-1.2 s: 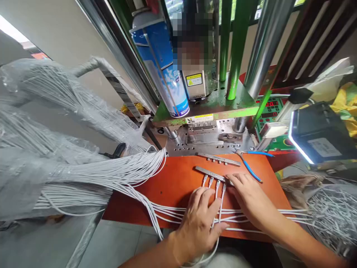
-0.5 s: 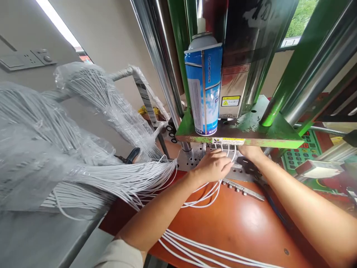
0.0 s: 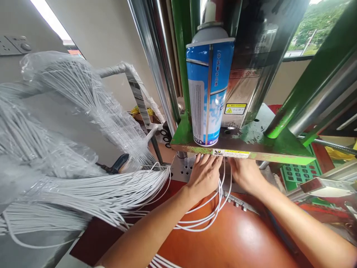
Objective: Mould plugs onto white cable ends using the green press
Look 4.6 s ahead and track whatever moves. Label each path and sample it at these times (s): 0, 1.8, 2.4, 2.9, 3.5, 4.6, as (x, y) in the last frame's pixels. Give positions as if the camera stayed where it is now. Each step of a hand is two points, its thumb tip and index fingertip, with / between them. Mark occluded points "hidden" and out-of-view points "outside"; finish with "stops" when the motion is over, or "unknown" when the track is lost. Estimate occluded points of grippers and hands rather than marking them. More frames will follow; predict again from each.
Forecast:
bunch of white cables: (163, 262) (163, 262) outside outside outside outside
metal jig bar: (240, 203) (240, 203) (240, 203) (240, 203) (240, 203) (249, 222)
left hand: (219, 166)/(226, 155) (138, 261)/(154, 242) outside outside outside (264, 244)/(245, 241)
right hand: (229, 152)/(225, 147) outside outside outside outside (270, 249)/(272, 255)

